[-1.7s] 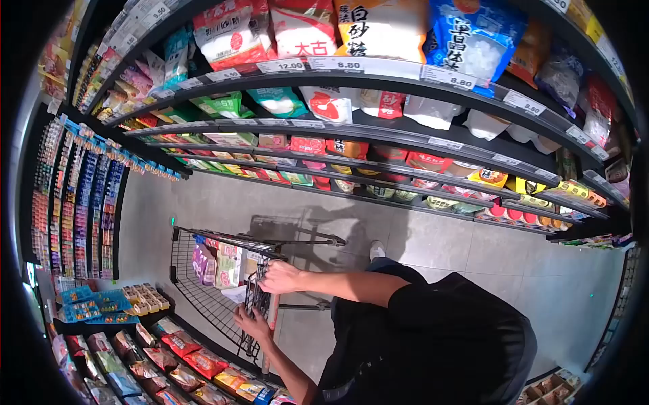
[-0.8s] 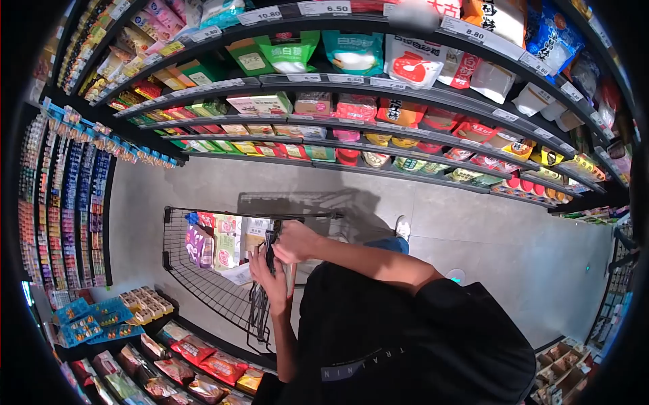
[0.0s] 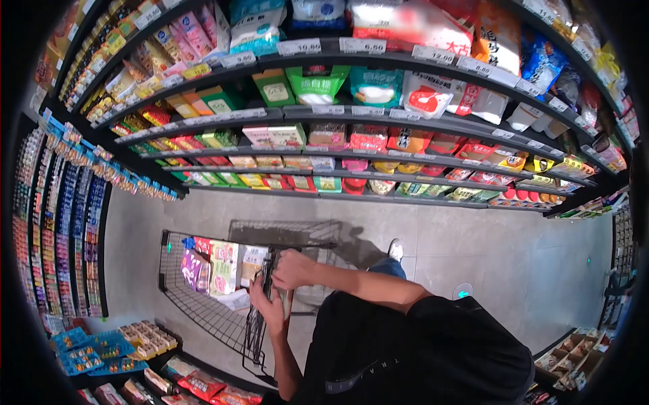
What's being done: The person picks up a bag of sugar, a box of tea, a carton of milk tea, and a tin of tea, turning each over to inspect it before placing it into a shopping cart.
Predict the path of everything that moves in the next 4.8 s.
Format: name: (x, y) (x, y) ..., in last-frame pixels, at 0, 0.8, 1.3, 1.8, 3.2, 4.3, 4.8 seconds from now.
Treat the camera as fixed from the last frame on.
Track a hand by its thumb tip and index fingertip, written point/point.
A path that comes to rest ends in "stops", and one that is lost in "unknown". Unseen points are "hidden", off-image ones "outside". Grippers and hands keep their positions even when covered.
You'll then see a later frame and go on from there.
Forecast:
black wire shopping cart: (221, 287) (216, 284) (219, 285) (232, 297) (222, 285) stops
teal bag of sugar: (376, 87) (376, 87) (376, 87) (376, 87) (387, 87) (405, 142) (391, 182)
left hand: (274, 288)/(261, 277) (287, 258)/(279, 246) (288, 257)/(278, 244) (283, 263)/(271, 250) (362, 120)/(352, 100) (381, 141)/(380, 136) (374, 191)/(370, 183)
right hand: (276, 278)/(288, 276) (295, 268)/(291, 262) (289, 258)/(288, 255) (395, 81)/(404, 82) (390, 93)/(394, 89) (413, 148)/(416, 137) (399, 208)/(403, 190)

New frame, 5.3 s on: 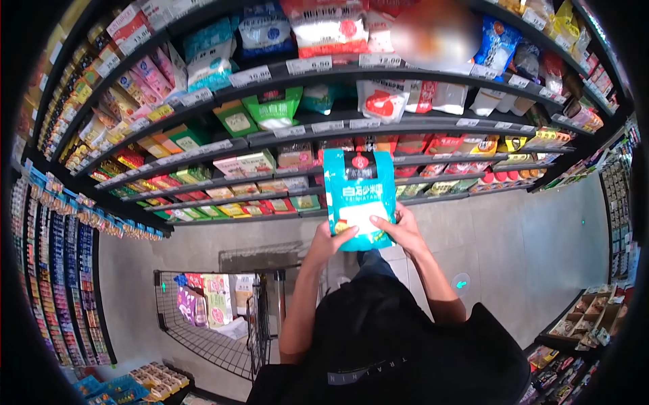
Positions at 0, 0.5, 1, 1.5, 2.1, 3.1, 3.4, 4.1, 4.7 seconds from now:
black wire shopping cart: (213, 317) (213, 317) (213, 317) (213, 317) (213, 317) (213, 317) (207, 313) (193, 317) (167, 302)
teal bag of sugar: (360, 198) (363, 197) (372, 190) (357, 195) (183, 315) (233, 293) (226, 294) (188, 282) (188, 282)
left hand: (354, 229)/(355, 222) (362, 228)/(360, 219) (380, 221)/(370, 210) (351, 231)/(349, 225) (193, 341)/(189, 335) (229, 305)/(227, 306) (233, 308)/(222, 306) (224, 330)/(212, 323) (183, 305)/(175, 301)
right hand: (373, 220)/(374, 203) (384, 228)/(387, 198) (399, 208)/(392, 204) (377, 221)/(372, 211) (243, 298)/(231, 284) (253, 296)/(249, 296) (251, 298)/(247, 298) (213, 298)/(213, 296) (170, 275)/(171, 273)

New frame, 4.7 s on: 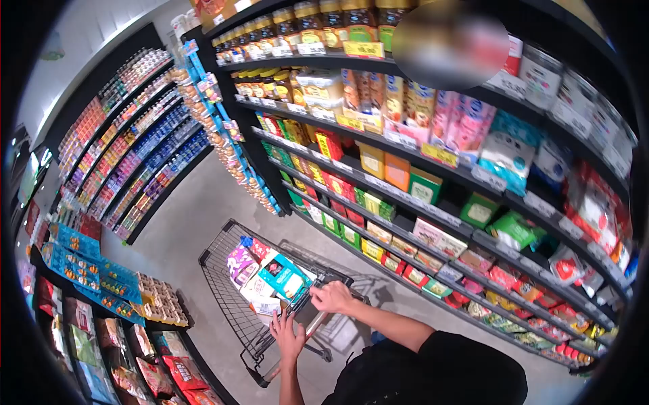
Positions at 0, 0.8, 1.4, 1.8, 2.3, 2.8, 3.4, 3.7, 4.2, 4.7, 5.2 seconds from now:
black wire shopping cart: (264, 294) (243, 261) (227, 245) (226, 240) stops
left hand: (301, 326)/(293, 315) (270, 285)/(263, 276) (260, 242)/(260, 234) (261, 230)/(262, 221) (267, 225)/(271, 216) stops
right hand: (315, 296)/(316, 294) (279, 257)/(281, 255) (262, 239)/(262, 235) (269, 229)/(270, 214) stops

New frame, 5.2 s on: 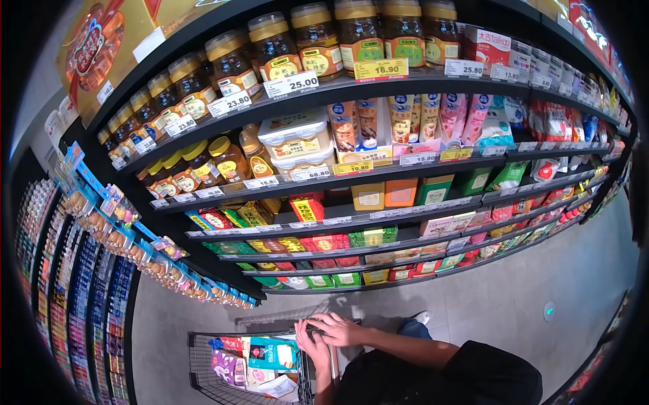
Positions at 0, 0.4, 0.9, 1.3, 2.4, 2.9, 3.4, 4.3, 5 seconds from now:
black wire shopping cart: (251, 370) (257, 359) (257, 372) (259, 376) (247, 373) (236, 373) (215, 368) (216, 361) (207, 358)
left hand: (316, 335)/(306, 322) (314, 335)/(306, 323) (316, 346)/(314, 337) (313, 347)/(303, 340) (297, 342)/(280, 335) (280, 339)/(264, 331) (247, 340)/(232, 332) (220, 333)/(214, 325) (210, 262)/(205, 253)
right hand: (323, 338)/(310, 320) (324, 340)/(309, 320) (326, 341)/(313, 326) (323, 342)/(309, 329) (298, 333)/(281, 319) (279, 331)/(265, 314) (242, 329)/(233, 308) (205, 217)/(211, 208) (204, 216)/(210, 209)

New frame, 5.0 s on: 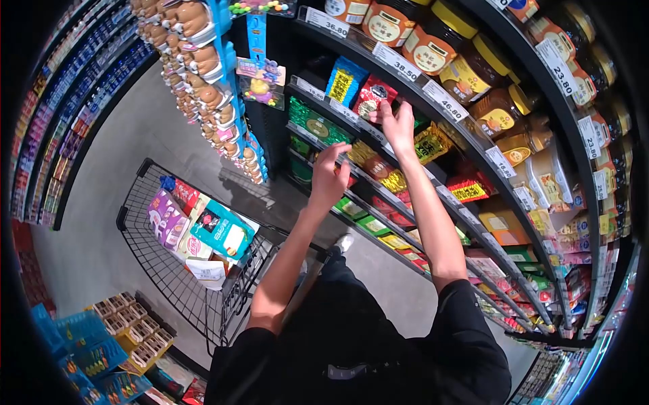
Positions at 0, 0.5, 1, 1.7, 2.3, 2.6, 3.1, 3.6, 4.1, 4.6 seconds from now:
left hand: (344, 163)/(348, 147) (349, 176)/(351, 163) (313, 220)/(315, 210) (325, 221)/(323, 212) (362, 149)/(357, 138) (359, 141)/(358, 142) (352, 146)/(350, 142) (334, 174)/(337, 168) (331, 182)/(334, 174) (313, 242)/(312, 228)
right hand: (383, 100)/(389, 96) (373, 149)/(380, 123) (318, 243)/(321, 226) (360, 231)/(357, 226) (414, 185)/(418, 181) (413, 183)/(414, 182) (415, 179)/(418, 177) (402, 187)/(401, 189) (397, 191)/(400, 187) (321, 273)/(331, 249)

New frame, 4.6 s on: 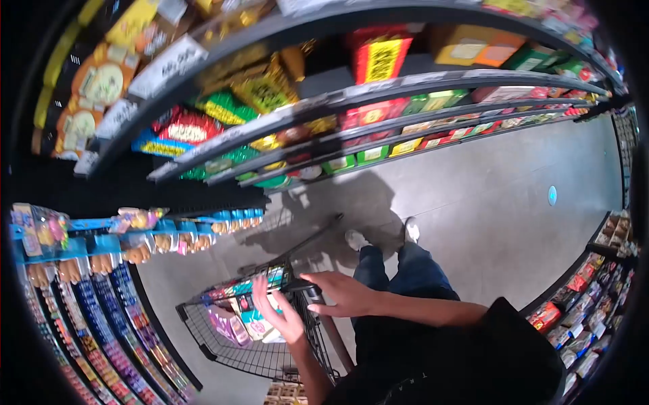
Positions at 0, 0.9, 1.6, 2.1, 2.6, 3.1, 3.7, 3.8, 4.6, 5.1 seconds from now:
black wire shopping cart: (253, 324) (290, 333) (334, 322) (335, 322) (336, 323) (363, 313) (413, 294) stops
left hand: (279, 290)/(269, 278) (404, 307)/(388, 301) (470, 275)/(464, 268) (473, 274)/(463, 267) (477, 270)/(474, 271) (500, 248)/(496, 250) (537, 217)/(533, 218) (539, 214)/(535, 216) (505, 100)/(487, 88) (457, 28)/(436, 22)
right hand: (314, 306)/(304, 275) (400, 303)/(384, 286) (462, 268)/(455, 249) (467, 269)/(458, 248) (473, 269)/(462, 247) (501, 244)/(490, 222) (544, 210)/(531, 192) (545, 207)/(532, 189) (547, 150)/(545, 129) (502, 62)/(496, 34)

